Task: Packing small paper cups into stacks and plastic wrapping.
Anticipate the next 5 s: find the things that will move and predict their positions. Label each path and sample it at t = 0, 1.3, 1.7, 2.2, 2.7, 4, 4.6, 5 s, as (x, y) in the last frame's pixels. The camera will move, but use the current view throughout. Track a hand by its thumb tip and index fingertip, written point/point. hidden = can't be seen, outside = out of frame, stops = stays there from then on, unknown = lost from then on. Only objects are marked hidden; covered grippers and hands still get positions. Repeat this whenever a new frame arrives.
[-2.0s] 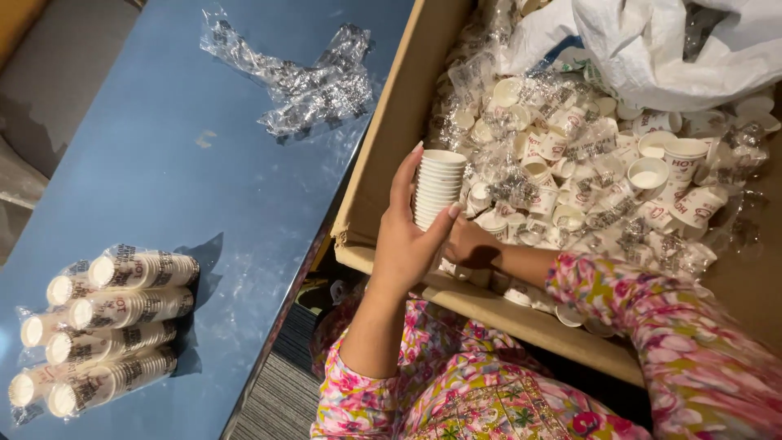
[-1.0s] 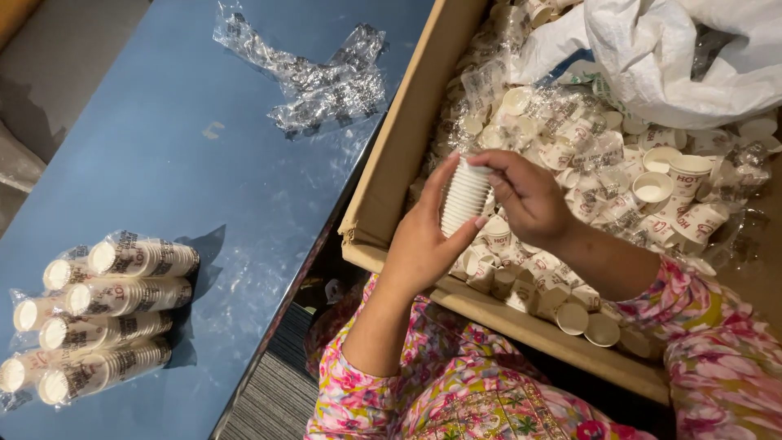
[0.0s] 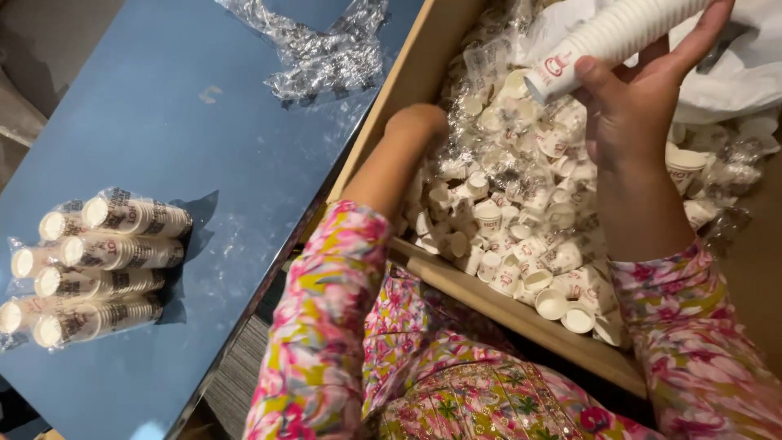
tall stack of white paper cups: (611, 39) (465, 169) (464, 186) (443, 217) (443, 222) (457, 219) (424, 200) (425, 202)
clear printed plastic sleeve: hidden (443, 223) (449, 230) (430, 214) (446, 207) (467, 201) (429, 175) (430, 176)
left hand: (449, 111)/(441, 104) (451, 233)/(452, 217) (456, 231)/(430, 175) (453, 239)/(413, 170) (456, 251)/(444, 191) (453, 241)/(441, 186) (447, 220)/(406, 172) (449, 221)/(407, 172)
right hand: (582, 60)/outside (464, 212)/(503, 127) (474, 215)/(486, 164) (460, 215)/(452, 164) (449, 209)/(450, 177) (494, 173)/(491, 175) (466, 214)/(464, 213) (461, 220)/(467, 234)

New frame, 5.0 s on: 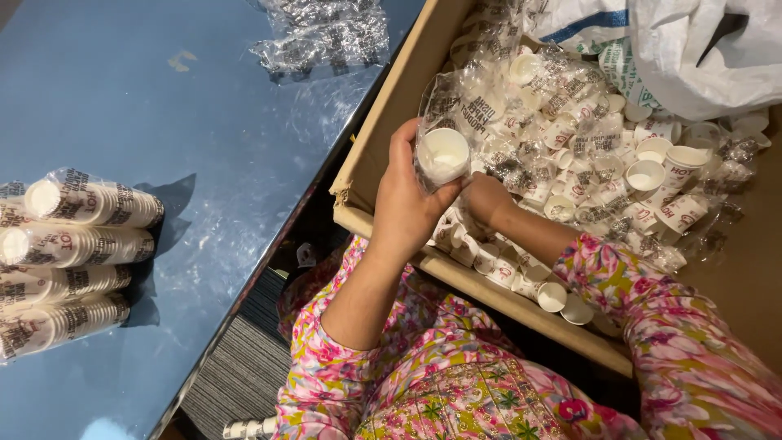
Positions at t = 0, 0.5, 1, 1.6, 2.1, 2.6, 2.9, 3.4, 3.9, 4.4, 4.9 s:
tall stack of white paper cups: (442, 158) (425, 163) (441, 184) (445, 244) (462, 244) outside outside outside (15, 398) outside outside
clear printed plastic sleeve: (450, 128) (438, 136) (448, 165) (445, 230) (463, 234) outside outside outside (9, 407) outside outside
wrapped stack of paper cups: (93, 203) (93, 203) (93, 203) (93, 203) (93, 203) (93, 203) (93, 203) (93, 203) (93, 203) (93, 203) (44, 185)
wrapped stack of paper cups: (14, 331) (14, 331) (14, 331) (14, 331) (14, 331) (14, 331) (14, 331) (14, 331) (14, 331) (14, 331) (2, 353)
wrapped stack of paper cups: (59, 324) (59, 324) (59, 324) (59, 324) (59, 324) (59, 324) (59, 324) (59, 324) (59, 324) (59, 324) (5, 396)
small paper cup with red print: hidden (623, 49) (472, 145) hidden hidden hidden hidden hidden hidden hidden hidden
left hand: (468, 180)/(423, 123) (468, 176)/(418, 116) (475, 198)/(433, 125) (465, 180)/(460, 164) (499, 207)/(484, 157) (342, 251)/(382, 255) (208, 353)/(197, 312) (227, 294)/(182, 303) (200, 315)/(173, 326) (100, 318)/(111, 281) (118, 312)/(121, 281)
right hand: (460, 185)/(465, 201) (622, 71)/(648, 56) (496, 160)/(496, 154) (473, 191)/(472, 156) (504, 154)/(519, 128) (394, 269)/(363, 239) (262, 214)/(266, 217) (252, 258)/(240, 256) (231, 275)/(225, 259) (215, 117)/(237, 112) (190, 140)/(185, 106)

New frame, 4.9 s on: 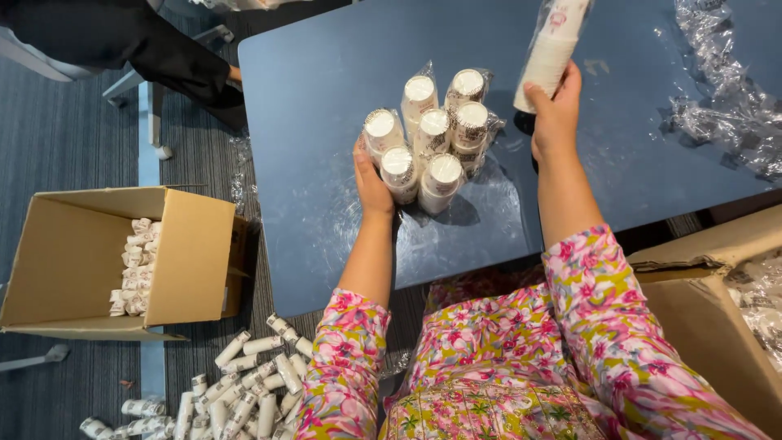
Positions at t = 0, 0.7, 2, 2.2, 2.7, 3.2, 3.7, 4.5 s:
tall stack of white paper cups: (440, 182) (440, 182) (440, 182) (440, 182) (440, 182) (428, 202) (427, 203) (426, 192)
clear printed plastic sleeve: (440, 186) (440, 186) (440, 186) (440, 186) (440, 186) (428, 206) (427, 208) (426, 197)
wrapped stack of paper cups: (551, 51) (490, 126) hidden hidden (479, 127) (467, 122) stops
wrapped stack of paper cups: (469, 132) (460, 150) hidden hidden (465, 163) (451, 157) (452, 159) (457, 159)
wrapped stack of paper cups: (466, 89) (456, 99) (450, 94) (450, 94) (450, 94) (455, 84) stops
wrapped stack of paper cups: (433, 132) (420, 142) (421, 139) (418, 135) (431, 131) (423, 124) (425, 127) (425, 130)
left hand: (356, 151)/(371, 129) (341, 144)/(373, 123) (352, 138)/(383, 110) (355, 140)/(380, 121) (355, 139)/(383, 114) (352, 141)/(380, 124) (340, 143)/(365, 108) (347, 146)/(369, 130)
right hand: (529, 85)/(553, 58) (513, 107)/(486, 95) (429, 150)/(415, 114) (432, 146)/(415, 112) (484, 172)/(524, 92) (439, 195)/(479, 115) (450, 234)/(502, 139) (436, 220)/(487, 152)

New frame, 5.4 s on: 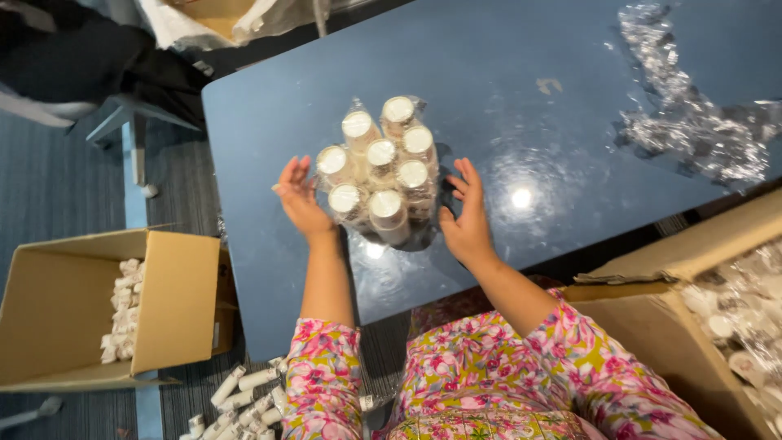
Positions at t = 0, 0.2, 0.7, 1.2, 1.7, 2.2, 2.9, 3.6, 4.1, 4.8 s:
short stack of white paper cups: hidden hidden hidden hidden hidden (740, 302) outside outside outside outside
small paper cup with red print: hidden hidden hidden hidden hidden (725, 290) (706, 291) (771, 312) (776, 297) hidden
left hand: (277, 186)/(295, 160) (254, 200)/(255, 177) (542, 331)/(535, 291) outside (770, 320)/(766, 283) (762, 318)/(764, 273) outside outside (772, 328)/outside (765, 329)/outside
right hand: (443, 210)/(464, 161) (450, 179)/(467, 152) (661, 218)/(644, 189) (723, 351)/(713, 337) (719, 322)/(719, 304) (725, 305)/(735, 276) (723, 311)/(718, 298) (768, 322)/outside outside/(774, 297) (681, 307)/(680, 298)

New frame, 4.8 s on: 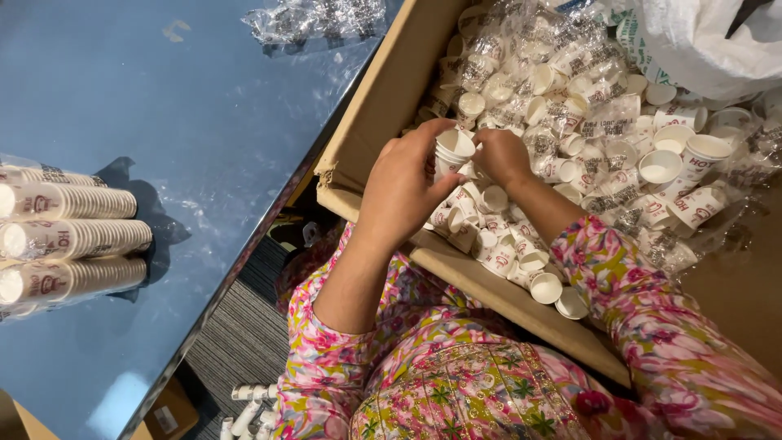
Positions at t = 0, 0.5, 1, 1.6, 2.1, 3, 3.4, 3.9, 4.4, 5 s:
short stack of white paper cups: (452, 154) (447, 162) (451, 151) (451, 155) (465, 150) (458, 173) (466, 167) (459, 146) (457, 147) (459, 169)
small paper cup with red print: hidden hidden hidden (500, 96) (472, 138) hidden hidden hidden hidden hidden
small paper cup with red print: hidden hidden hidden hidden hidden (489, 163) (474, 156) (464, 137) (462, 138) hidden
left hand: (459, 183)/(449, 125) (462, 186)/(425, 100) (459, 180)/(446, 125) (464, 185)/(439, 112) (469, 183)/(465, 107) (461, 201)/(441, 96) (458, 203)/(444, 92) (458, 185)/(460, 112) (456, 184)/(454, 113) (459, 197)/(439, 95)
right hand: (476, 153)/(472, 146) (497, 141)/(493, 133) (481, 155)/(480, 149) (524, 112)/(533, 97) (496, 123)/(494, 108) (497, 134)/(490, 124) (477, 140)/(469, 132) (481, 140)/(477, 136) (479, 145)/(480, 138) (493, 144)/(485, 127)

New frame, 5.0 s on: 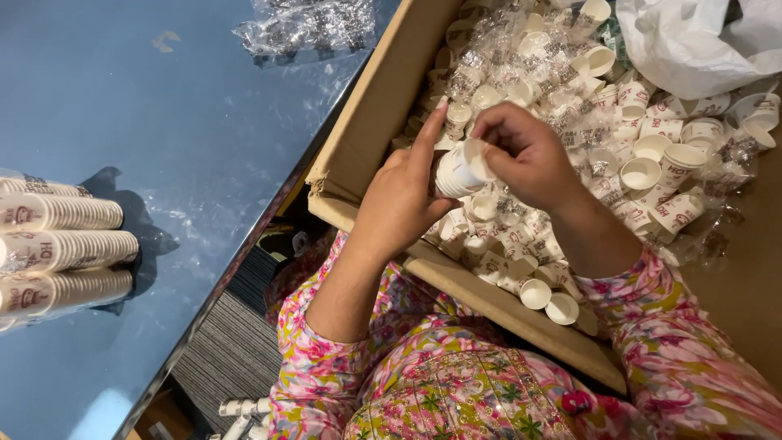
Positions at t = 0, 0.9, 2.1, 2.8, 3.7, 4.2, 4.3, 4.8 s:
short stack of white paper cups: (452, 177) (445, 157) (447, 157) (451, 154) (450, 154) (447, 155) (448, 155) (458, 160)
small paper cup with red print: (469, 165) (449, 145) hidden hidden hidden hidden hidden hidden
small paper cup with red print: hidden (477, 146) (455, 142) hidden hidden hidden hidden hidden
small paper cup with red print: hidden hidden hidden hidden hidden (474, 112) (483, 101) (466, 145)
left hand: (452, 205)/(432, 106) (452, 194)/(443, 120) (453, 192)/(438, 123) (456, 197)/(422, 99) (453, 194)/(446, 113) (453, 193)/(442, 114) (451, 194)/(440, 115) (454, 199)/(451, 122)
right hand: (485, 154)/(477, 137) (479, 154)/(473, 132) (463, 176)/(466, 174) (486, 146)/(474, 138) (467, 157)/(464, 144) (481, 133)/(480, 120) (491, 124)/(493, 115) (497, 109)/(485, 95)

